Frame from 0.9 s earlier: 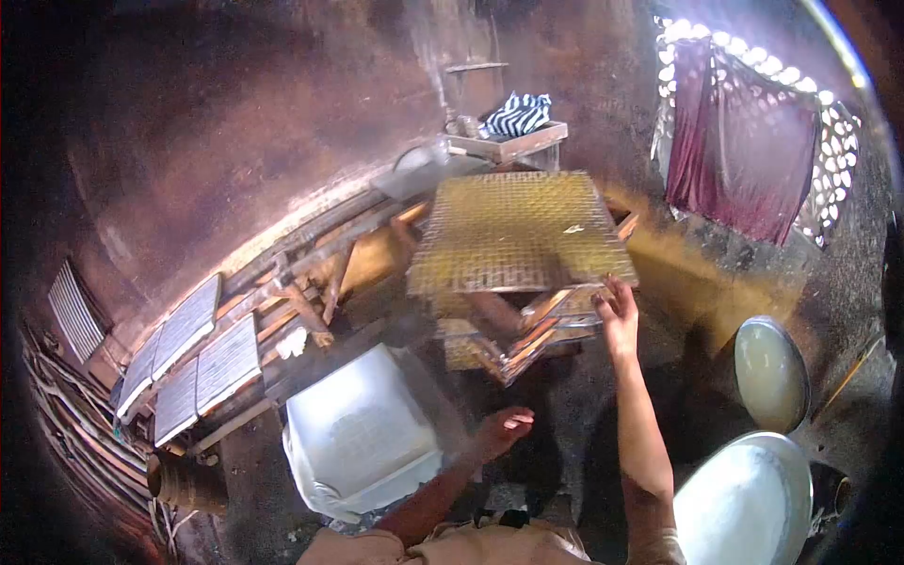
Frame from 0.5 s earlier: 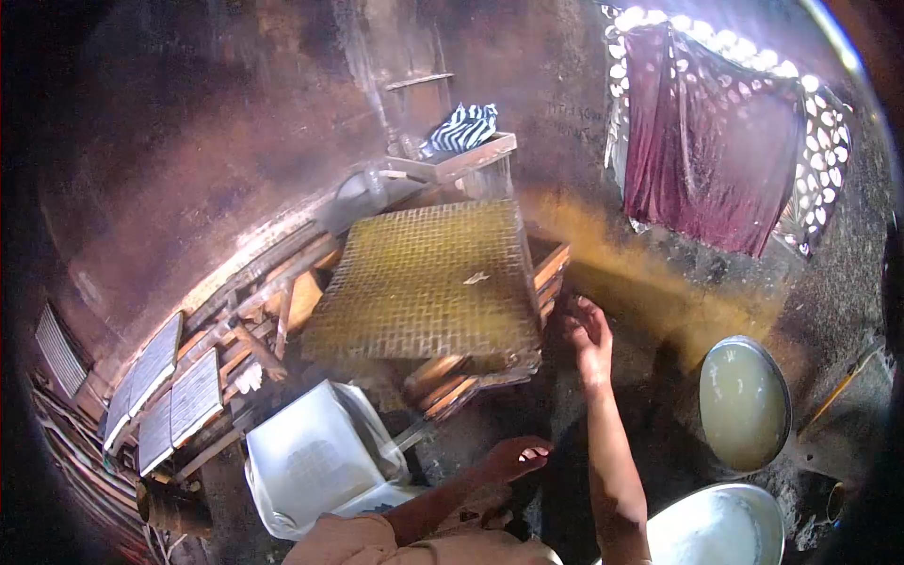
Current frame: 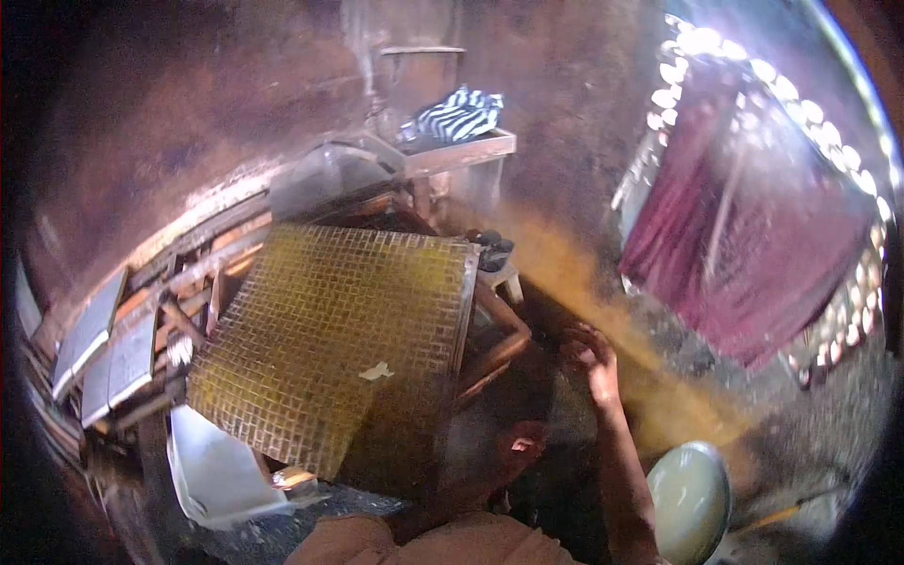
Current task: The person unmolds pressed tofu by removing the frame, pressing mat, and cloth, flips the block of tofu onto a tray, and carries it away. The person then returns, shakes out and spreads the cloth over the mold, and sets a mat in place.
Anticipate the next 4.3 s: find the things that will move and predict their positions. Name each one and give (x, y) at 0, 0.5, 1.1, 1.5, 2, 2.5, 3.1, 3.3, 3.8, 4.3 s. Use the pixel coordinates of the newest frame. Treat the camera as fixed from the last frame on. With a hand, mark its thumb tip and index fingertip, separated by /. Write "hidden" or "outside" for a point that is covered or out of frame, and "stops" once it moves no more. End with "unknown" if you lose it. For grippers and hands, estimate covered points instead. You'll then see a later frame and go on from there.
black smartphone: hidden hidden hidden hidden (514, 159) (417, 139) (421, 144) hidden hidden hidden
left hand: (541, 447)/(543, 431) (579, 313)/(575, 305) (527, 257)/(524, 252) (520, 225)/(513, 222) (491, 201)/(482, 206) (483, 172)/(474, 179) (520, 249)/(507, 260) (565, 351)/(549, 357) (601, 526)/(588, 529) outside
right hand: (579, 348)/(580, 328) (587, 341)/(586, 346) (603, 297)/(606, 303) (604, 293)/(610, 300) (535, 151)/(530, 155) (431, 137)/(427, 143) (427, 146)/(427, 153) (400, 143)/(400, 146) (171, 302)/(166, 293) (118, 526)/(114, 513)

